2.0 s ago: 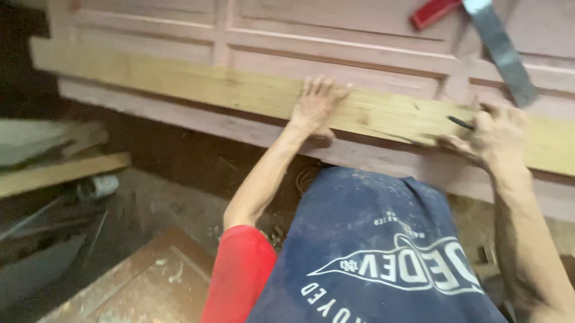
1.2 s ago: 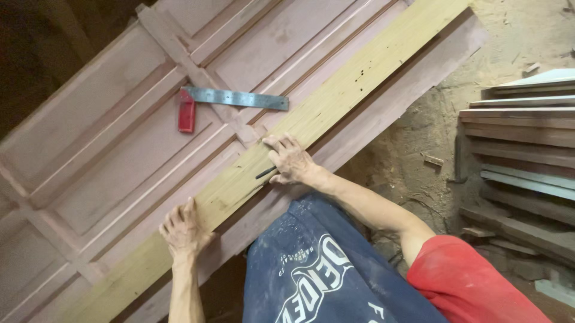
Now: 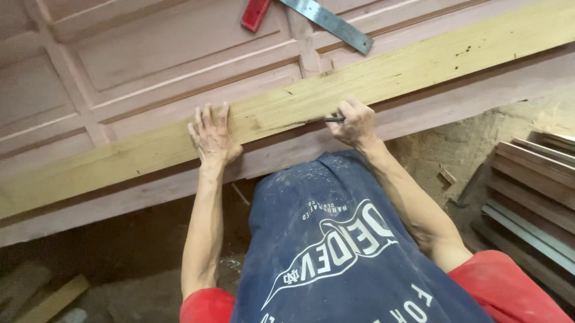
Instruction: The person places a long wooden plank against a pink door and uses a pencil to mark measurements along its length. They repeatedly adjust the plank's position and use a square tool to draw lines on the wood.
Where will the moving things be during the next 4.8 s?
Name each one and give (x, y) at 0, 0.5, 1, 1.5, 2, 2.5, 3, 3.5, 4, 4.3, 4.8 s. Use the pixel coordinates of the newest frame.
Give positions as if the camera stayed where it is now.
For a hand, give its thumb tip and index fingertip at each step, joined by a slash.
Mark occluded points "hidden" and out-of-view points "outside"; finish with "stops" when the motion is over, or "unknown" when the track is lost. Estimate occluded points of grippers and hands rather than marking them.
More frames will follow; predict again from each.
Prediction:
long pale wooden plank: (241, 121) (235, 125) (249, 129) (247, 127) (236, 133) (253, 118) (254, 130) (242, 134) (244, 136) (252, 133) (254, 136)
black pencil: (336, 118) (308, 108) (318, 115) (309, 116) (301, 122) (308, 104) (315, 113) (313, 121) (278, 130) (209, 152) (219, 156)
left hand: (233, 146)/(225, 104) (231, 155)/(215, 107) (235, 160)/(231, 113) (228, 157)/(225, 114) (219, 163)/(212, 120) (236, 156)/(201, 144) (223, 162)/(184, 177) (210, 174)/(210, 179) (191, 172)/(212, 169) (181, 177)/(198, 169) (173, 173)/(196, 176)
right hand: (329, 113)/(340, 113) (321, 124)/(320, 94) (334, 128)/(328, 101) (326, 128)/(322, 104) (318, 132)/(312, 109) (318, 121)/(309, 95) (326, 130)/(319, 107) (322, 135)/(318, 112) (288, 150)/(285, 118) (224, 167)/(209, 138) (230, 166)/(222, 151)

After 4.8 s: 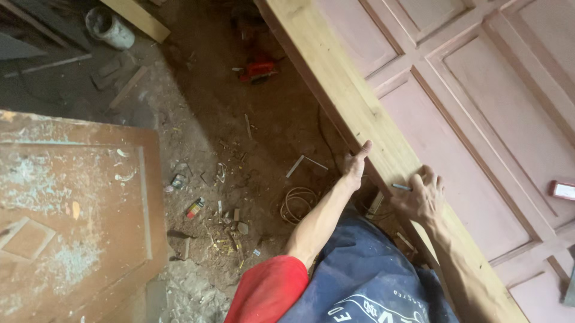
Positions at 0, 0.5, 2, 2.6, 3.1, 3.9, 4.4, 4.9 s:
long pale wooden plank: (440, 220) (431, 221) (454, 249) (446, 237) (452, 255) (458, 266) (458, 264) (456, 258)
black pencil: (403, 188) (399, 191) outside outside outside outside outside outside
left hand: (369, 145)/(349, 152) (372, 148)/(366, 148) (428, 285)/(438, 264) (452, 302)/(506, 314) (454, 306)/(509, 320) (452, 303)/(504, 315) (453, 304)/(505, 318) (450, 302)/(499, 315)
right hand: (398, 201)/(409, 188) (394, 202)/(408, 189) outside outside outside stops

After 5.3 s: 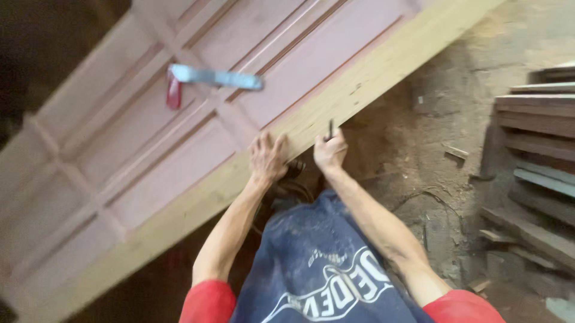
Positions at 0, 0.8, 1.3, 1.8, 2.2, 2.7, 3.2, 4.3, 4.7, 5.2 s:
long pale wooden plank: (216, 193) (208, 196) (212, 195) (208, 197) (209, 196) (187, 225) (164, 247) (102, 277) (101, 293) (96, 296)
black pencil: (331, 131) (349, 126) (350, 127) (332, 147) (278, 173) (175, 237) (120, 282) (82, 284) (85, 281) (82, 289)
left hand: (282, 165)/(284, 134) (218, 204)/(208, 207) (223, 202)/(229, 200) (220, 205)/(227, 202) (207, 222)/(215, 218) (169, 285)/(178, 277) (144, 311)/(155, 303) (93, 283)/(113, 280) stops
right hand: (320, 134)/(327, 137) (329, 134)/(340, 134) (331, 136)/(341, 135) (317, 157)/(326, 156) (268, 184)/(279, 183) (177, 250)/(185, 244) (128, 294)/(127, 281) (94, 292)/(81, 281) (101, 290)/(82, 279) (96, 299)/(79, 285)

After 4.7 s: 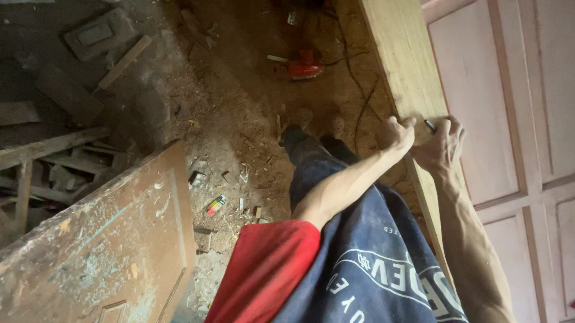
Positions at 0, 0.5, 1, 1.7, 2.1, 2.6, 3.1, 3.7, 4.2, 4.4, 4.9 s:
long pale wooden plank: (463, 260) (468, 266) (486, 274) (490, 298) (467, 276) (483, 306) outside (501, 311) (491, 296) (487, 284) (493, 309)
black pencil: (431, 127) (427, 128) (445, 177) (429, 245) hidden hidden hidden hidden hidden hidden (395, 295)
left hand: (414, 117)/(399, 126) (412, 118)/(394, 125) (405, 124)/(386, 127) (418, 143)/(397, 140) (430, 167)/(421, 162) (445, 175)/(437, 166) (458, 194)/(443, 181) (467, 174)/(454, 163) (455, 169)/(442, 162) (441, 182)/(412, 179) (433, 258)/(429, 247)
right hand: (407, 141)/(437, 124) (401, 141)/(434, 125) (427, 167)/(446, 179) (442, 232)/(427, 240) (441, 267)/(422, 254) (458, 281)/(448, 271) (466, 300)/(464, 285) (475, 289)/(476, 272) (462, 275)/(452, 262) (462, 278)/(437, 264) (409, 296)/(404, 290)

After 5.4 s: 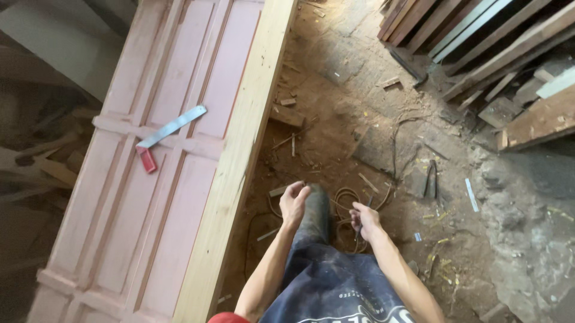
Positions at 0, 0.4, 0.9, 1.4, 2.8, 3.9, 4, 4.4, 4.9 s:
black pencil: (363, 220) (381, 157) (343, 22) (307, 1) outside hidden hidden (197, 103) (259, 70)
steel try square with red handle: (164, 132) (164, 132) (164, 132) (164, 132) hidden hidden hidden (182, 131) (239, 85)
left hand: (307, 187)/(300, 182) (310, 82)/(303, 79) (297, 31)/(278, 7) (291, 37)/(272, 3) (304, 60)/(297, 67) (322, 177)/(322, 184) (324, 173)/(323, 181) (288, 159)/(286, 165) (223, 124)/(196, 147)
right hand: (355, 202)/(353, 207) (372, 137)/(373, 145) (329, 24)/(332, 24) (301, 5)/(298, 1) outside/(311, 4) unknown

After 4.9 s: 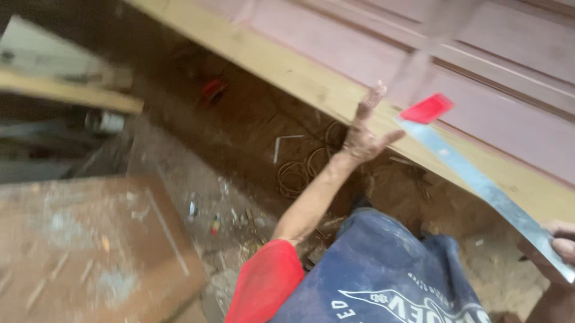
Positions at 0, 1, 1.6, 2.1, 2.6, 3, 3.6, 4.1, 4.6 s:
black pencil: (500, 178) outside (496, 300) (539, 307) (558, 296) outside outside outside (568, 308)
steel try square with red handle: (458, 166) outside outside outside outside stops
left hand: (406, 133)/(386, 93) outside outside outside outside stops
right hand: (545, 229)/(534, 222) outside (509, 297)/(504, 295) (546, 319)/(544, 303) (565, 301)/(560, 295) outside outside outside outside/(568, 307)

